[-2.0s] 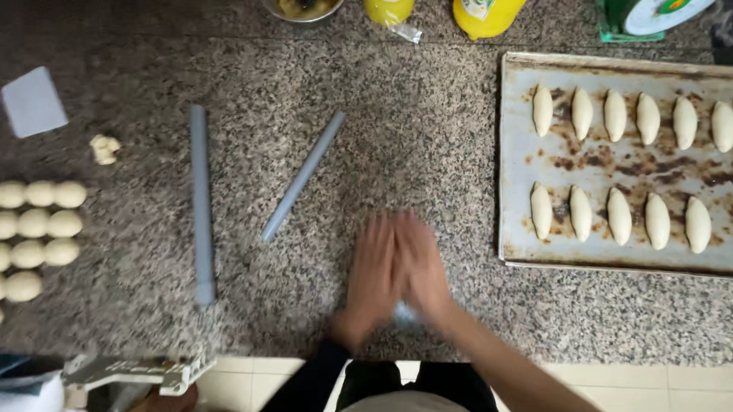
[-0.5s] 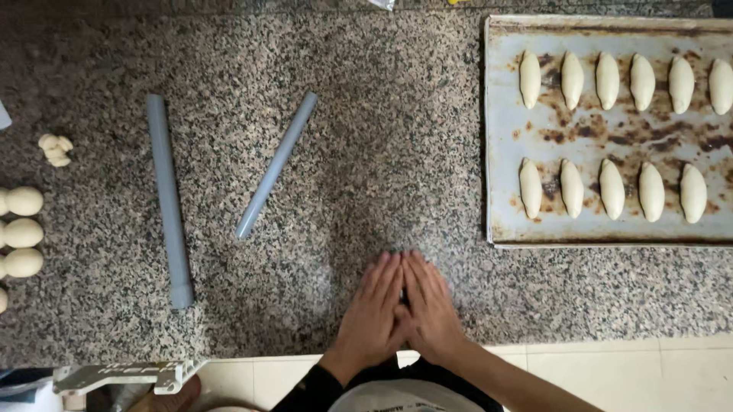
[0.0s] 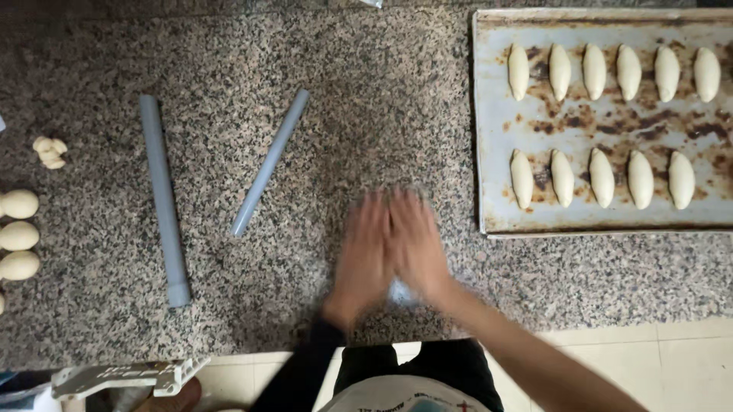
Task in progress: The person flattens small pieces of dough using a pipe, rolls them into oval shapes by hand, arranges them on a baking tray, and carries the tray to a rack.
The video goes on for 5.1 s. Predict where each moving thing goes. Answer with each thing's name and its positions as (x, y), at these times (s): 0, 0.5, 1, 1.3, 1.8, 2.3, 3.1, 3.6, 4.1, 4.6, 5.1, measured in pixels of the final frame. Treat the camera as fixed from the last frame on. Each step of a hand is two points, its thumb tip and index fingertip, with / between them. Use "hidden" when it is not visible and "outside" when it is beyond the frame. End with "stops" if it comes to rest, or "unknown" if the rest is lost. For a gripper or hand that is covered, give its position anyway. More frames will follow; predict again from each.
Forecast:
small pale dough piece: hidden (392, 212) (411, 285) (439, 282) (689, 263) outside outside stops
left hand: (396, 232)/(387, 195) (393, 164)/(379, 139) (397, 304)/(386, 255) (429, 296)/(431, 269) (693, 283)/(685, 242) outside outside (714, 227)/(695, 203) (336, 336)/(297, 326) (29, 333)/(30, 331) outside
right hand: (391, 232)/(386, 211) (395, 163)/(406, 135) (430, 304)/(432, 256) (451, 294)/(446, 274) (718, 273)/(683, 245) outside outside outside (476, 255)/(452, 228) (151, 297)/(135, 278) (156, 267)/(150, 251)

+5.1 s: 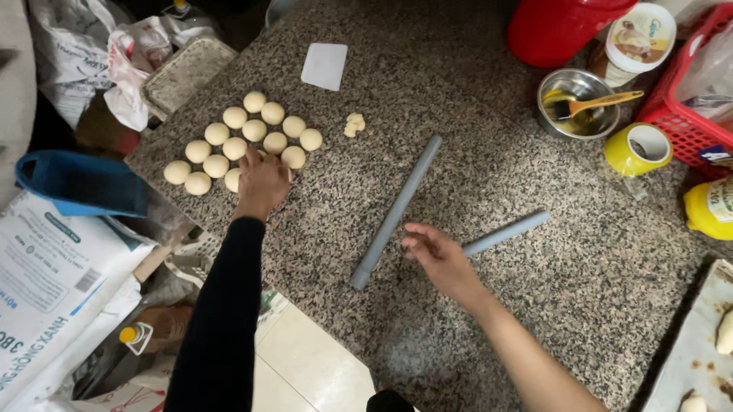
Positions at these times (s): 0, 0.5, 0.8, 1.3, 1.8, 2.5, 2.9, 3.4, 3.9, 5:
short thin gray pipe: (495, 238) (495, 238) (495, 238) (495, 238) (495, 238) (495, 238) (515, 247) (563, 284) (566, 296) (573, 315)
small pale dough piece: (279, 174) (379, 224) (504, 263) (558, 287) (537, 286) (584, 268) (544, 290) (544, 290) (552, 293) (585, 298)
left hand: (286, 166)/(277, 163) (387, 221)/(388, 208) (520, 259)/(510, 250) (620, 262)/(606, 290) (598, 255)/(581, 283) (669, 325)/(674, 298) (519, 264)/(519, 243) (562, 262)/(546, 258) (570, 270)/(568, 239) (562, 303)/(559, 270)
right hand: (412, 245)/(405, 229) (423, 253)/(419, 233) (534, 282)/(529, 266) (605, 309)/(607, 300) (578, 302)/(576, 296) (690, 301)/(665, 290) (643, 311)/(655, 292) (629, 282)/(623, 274) (608, 284)/(623, 266) (612, 321)/(628, 297)

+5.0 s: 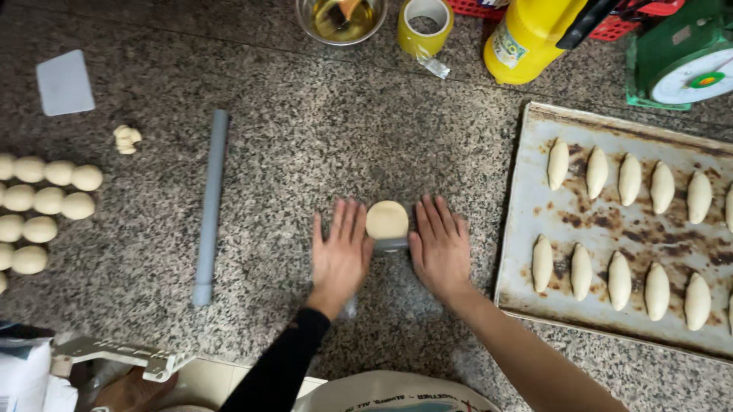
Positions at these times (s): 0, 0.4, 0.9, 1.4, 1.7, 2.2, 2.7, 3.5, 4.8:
short thin gray pipe: (387, 243) (344, 211) (319, 191) stops
small pale dough piece: (387, 224) (391, 235) (389, 225) (388, 231) (386, 230) (387, 232) (390, 235) (388, 246) (386, 271)
left hand: (369, 239)/(359, 207) (323, 240)/(320, 214) (386, 247)/(384, 217) (376, 249)/(380, 220) (386, 260)/(381, 233) (384, 265)/(382, 238) (390, 269)/(386, 242) (389, 280)/(385, 253) (386, 304)/(383, 280)
right hand: (413, 235)/(422, 205) (425, 246)/(443, 212) (398, 249)/(392, 221) (402, 249)/(392, 223) (392, 262)/(386, 234) (395, 264)/(390, 239) (400, 267)/(393, 240) (398, 281)/(394, 254) (398, 307)/(392, 283)

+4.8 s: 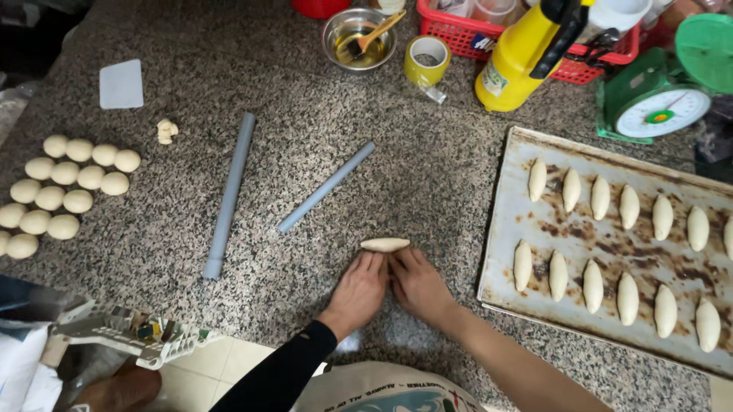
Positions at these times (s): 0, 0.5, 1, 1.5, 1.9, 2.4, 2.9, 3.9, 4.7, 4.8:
small pale dough piece: (385, 244) (389, 235) (393, 226) (394, 228) (395, 230) (396, 232) (406, 253) (430, 304) outside outside
left hand: (384, 279)/(382, 256) (394, 221)/(389, 195) (411, 185)/(412, 162) (395, 267)/(394, 240) (403, 237)/(401, 212) (413, 187)/(409, 168) (410, 245)/(409, 213) (420, 312)/(425, 292) outside outside
right hand: (394, 280)/(390, 258) (396, 220)/(402, 198) (409, 187)/(423, 171) (396, 274)/(390, 246) (395, 237)/(407, 214) (414, 191)/(432, 179) (403, 244)/(417, 218) (440, 316)/(438, 292) outside outside

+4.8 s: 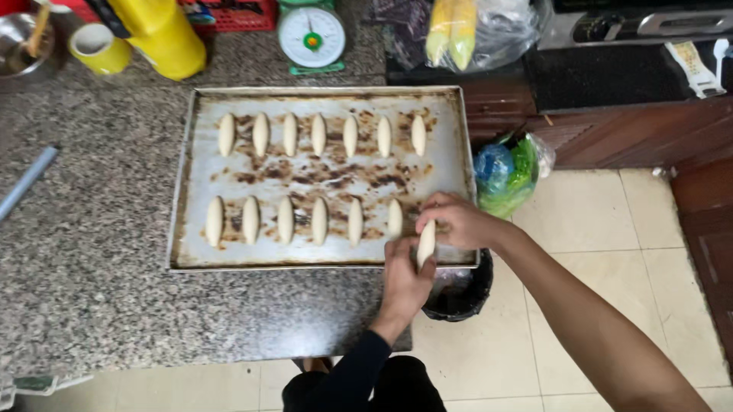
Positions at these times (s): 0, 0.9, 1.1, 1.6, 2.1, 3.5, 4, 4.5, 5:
metal baking tray: (324, 177) (324, 177) (324, 177) (324, 177) (319, 181) outside hidden hidden hidden
small pale dough piece: (395, 220) (395, 220) (395, 220) (395, 220) (396, 214) outside hidden hidden hidden
small pale dough piece: (426, 243) (438, 226) (438, 226) (438, 226) (441, 213) outside hidden hidden hidden
left hand: (429, 259)/(417, 243) (418, 235)/(403, 222) (353, 220)/(344, 204) (209, 201)/(197, 191) (190, 182)/(177, 170) outside outside unknown
right hand: (427, 243)/(420, 232) (462, 209)/(440, 190) (463, 209)/(446, 192) (410, 182)/(409, 169) (432, 241)/(458, 256) outside unknown

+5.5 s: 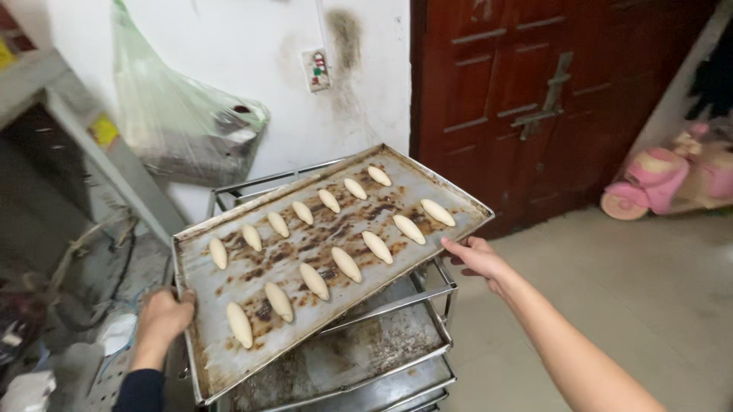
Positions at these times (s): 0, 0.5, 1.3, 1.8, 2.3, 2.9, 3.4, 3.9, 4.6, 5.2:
metal baking tray: (321, 252) (239, 386) hidden hidden hidden hidden hidden hidden hidden hidden
small pale dough piece: (409, 229) (344, 308) hidden hidden hidden hidden hidden hidden hidden hidden
small pale dough piece: (438, 212) (370, 288) hidden hidden hidden hidden hidden hidden hidden hidden
left hand: (191, 291)/(178, 296) (421, 339)/(403, 300) outside outside outside outside outside outside unknown
right hand: (445, 242)/(448, 251) (463, 303)/(458, 321) outside unknown

